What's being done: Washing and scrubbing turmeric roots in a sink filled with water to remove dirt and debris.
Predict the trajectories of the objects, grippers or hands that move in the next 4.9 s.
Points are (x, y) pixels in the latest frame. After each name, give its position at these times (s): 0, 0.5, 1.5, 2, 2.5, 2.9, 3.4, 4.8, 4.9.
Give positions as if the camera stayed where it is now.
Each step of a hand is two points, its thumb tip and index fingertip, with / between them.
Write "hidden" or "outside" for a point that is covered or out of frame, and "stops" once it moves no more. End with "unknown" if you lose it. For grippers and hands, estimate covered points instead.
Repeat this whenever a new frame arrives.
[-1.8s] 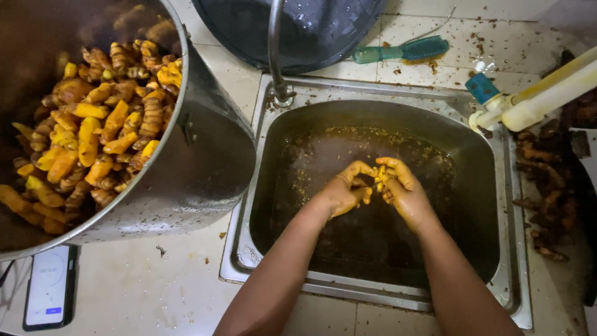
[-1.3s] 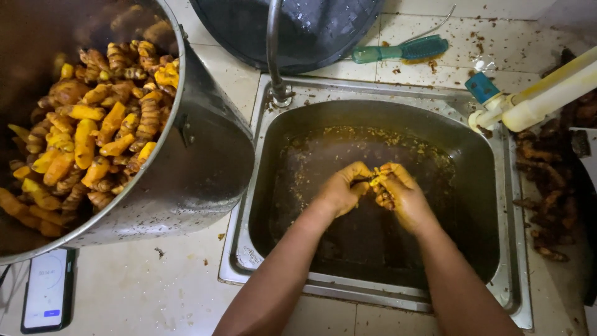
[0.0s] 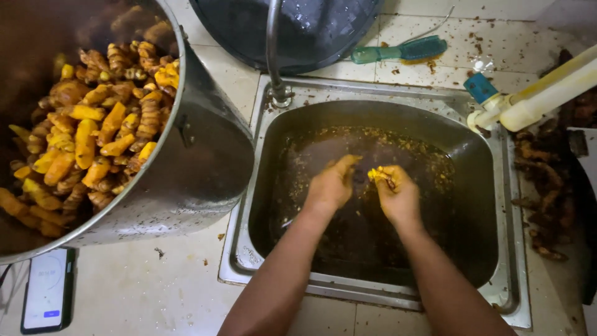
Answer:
small metal knife: (364, 177) (365, 182) (372, 174) (372, 174) (372, 173) (299, 226) hidden hidden hidden
handful of turmeric roots: (388, 181) (386, 184) (387, 184) (393, 188) (386, 193) (384, 195) (385, 198) (387, 203) (387, 203)
left hand: (352, 172)/(356, 162) (372, 188)/(372, 178) (370, 181)/(372, 171) (365, 173)/(372, 166) (373, 182)/(374, 164) (360, 184)/(366, 168) (363, 183)/(368, 167) (325, 196)/(325, 194) (337, 190)/(335, 185)
right hand: (378, 177)/(380, 169) (378, 182)/(380, 175) (378, 182)/(381, 176) (393, 168)/(389, 164) (384, 173)/(377, 169) (382, 177)/(376, 173) (382, 178)/(377, 181) (382, 181)/(377, 189) (383, 182)/(378, 181)

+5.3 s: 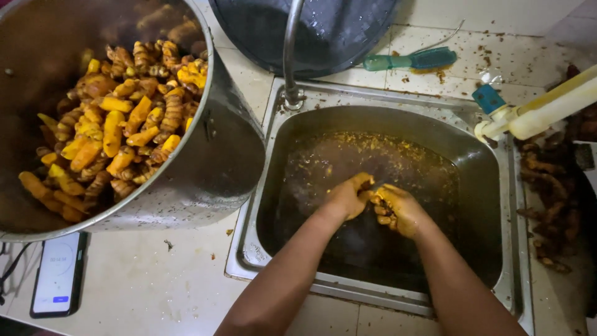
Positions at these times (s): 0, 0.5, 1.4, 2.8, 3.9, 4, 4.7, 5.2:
small metal knife: (366, 188) (368, 184) (375, 184) (376, 178) (394, 236) (400, 228) (369, 265) (349, 290)
handful of turmeric roots: (385, 210) (387, 209) (385, 210) (388, 200) (428, 266) (427, 265) (407, 237) (410, 240)
peeled yellow turmeric piece: (379, 197) (380, 192) (378, 177) (387, 168) (401, 211) (397, 214) (252, 135) (102, 54)
left hand: (371, 193)/(371, 179) (371, 190)/(371, 176) (374, 191)/(374, 172) (384, 186)/(387, 162) (424, 244)/(420, 229) (418, 242)/(413, 228) (245, 166)/(251, 156) (400, 233)/(397, 231)
right hand: (379, 191)/(373, 189) (380, 189)/(377, 185) (383, 188)/(381, 190) (390, 182)/(395, 181) (427, 233)/(411, 230) (420, 236)/(417, 237) (428, 214)/(408, 208) (429, 227)/(408, 211)

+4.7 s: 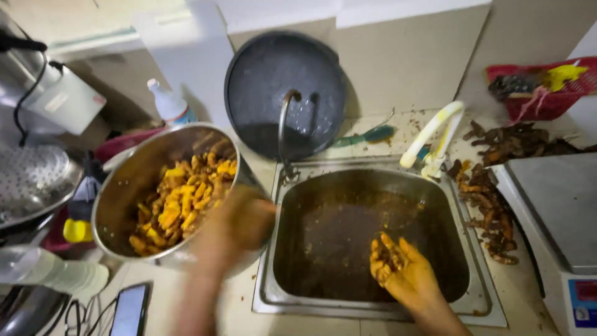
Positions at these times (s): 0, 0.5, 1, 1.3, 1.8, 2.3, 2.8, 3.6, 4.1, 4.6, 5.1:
small metal knife: (356, 277) (346, 301) (332, 274) (343, 257) (368, 221) (375, 238) (371, 235) (373, 241) (359, 234) (340, 247) (322, 268)
handful of turmeric roots: (390, 260) (387, 258) (385, 254) (384, 253) (389, 248) (383, 257) (386, 251) (383, 251) (385, 250) (387, 255) (391, 261)
peeled yellow turmeric piece: (264, 200) (177, 166) stops
left hand: (260, 205)/(263, 204) (375, 251)/(371, 248) (333, 238)/(329, 238) (352, 270)/(351, 262) (369, 235)/(365, 236) (366, 260)/(371, 240) (372, 243)/(371, 223) (367, 251)/(369, 234) (358, 244)/(358, 237) (385, 252)/(361, 237) (387, 252)/(382, 238)
right hand: (401, 239)/(385, 238) (402, 248)/(386, 240) (389, 260)/(390, 261) (377, 250)/(375, 254) (389, 233)/(378, 230) (387, 242)/(382, 240) (390, 238)/(383, 231) (377, 247)/(374, 238) (388, 244)/(379, 235) (390, 248)/(377, 237) (389, 244)/(386, 238)

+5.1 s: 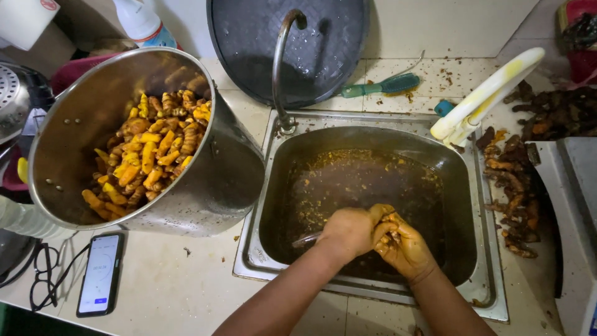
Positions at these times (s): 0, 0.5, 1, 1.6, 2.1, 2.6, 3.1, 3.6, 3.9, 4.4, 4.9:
small metal knife: (312, 237) (312, 245) (310, 250) (371, 223) (298, 244) (292, 248) (300, 251) (311, 236) (317, 229) (334, 217) (352, 205)
handful of turmeric roots: (389, 233) (389, 228) (389, 231) (383, 228) (379, 233) (379, 234) (376, 228) (388, 209) (390, 208) (385, 206) (382, 203)
left hand: (388, 229)/(384, 210) (394, 231)/(372, 224) (387, 234)/(376, 222) (386, 235)/(368, 223) (373, 237)/(367, 221) (373, 243)/(357, 228) (373, 237)/(358, 221) (383, 206)/(370, 202) (380, 204)/(374, 195) (378, 211)/(368, 201) (377, 201)/(372, 203)
right hand: (390, 216)/(387, 208) (396, 216)/(386, 213) (392, 213)/(385, 210) (388, 214)/(375, 211) (382, 223)/(374, 212) (381, 221)/(369, 221) (380, 212)/(376, 221) (396, 186)/(390, 194) (394, 193)/(389, 193) (385, 188)/(385, 197) (384, 185)/(375, 190)

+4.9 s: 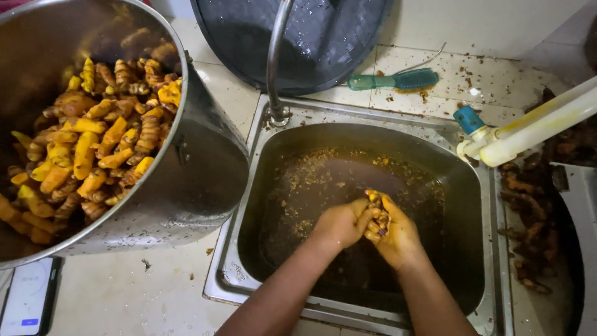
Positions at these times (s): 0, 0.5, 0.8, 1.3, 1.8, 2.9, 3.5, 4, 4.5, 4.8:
small metal knife: (344, 214) (366, 202) (366, 204) (367, 208) (301, 236) (361, 201) (300, 236) (297, 238) (332, 222) (332, 222)
left hand: (374, 213)/(366, 213) (376, 219)/(361, 204) (376, 218)/(364, 209) (378, 223)/(365, 209) (376, 225)/(366, 219) (375, 220)/(355, 203) (375, 223)/(370, 208) (373, 227)/(364, 215) (375, 225)/(357, 210) (380, 224)/(357, 210)

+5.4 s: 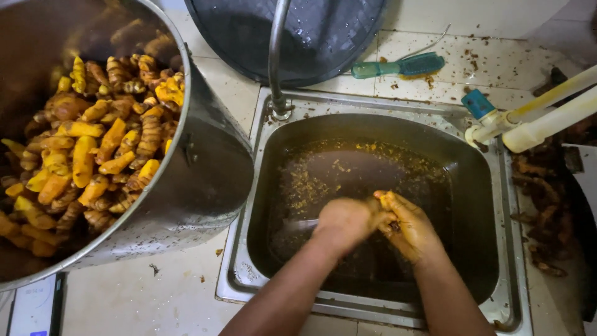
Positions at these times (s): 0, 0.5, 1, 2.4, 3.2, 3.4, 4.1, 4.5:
small metal knife: (303, 224) (304, 228) (338, 214) (311, 232) (365, 186) (375, 185) (381, 204) (375, 205)
handful of turmeric roots: (389, 212) (388, 211) (389, 211) (391, 211) (401, 205) (402, 206) (394, 211) (392, 212)
left hand: (381, 223)/(368, 212) (382, 216)/(368, 204) (384, 212)/(364, 201) (385, 213)/(371, 210) (372, 191)/(364, 185) (369, 191)/(369, 170) (379, 210)/(387, 194) (380, 211)/(387, 195)
right hand: (388, 196)/(377, 194) (387, 198)/(378, 195) (389, 197)/(376, 191) (394, 195)/(386, 190) (403, 192)/(395, 188) (406, 190)/(399, 191) (394, 197)/(392, 203) (392, 199)/(390, 202)

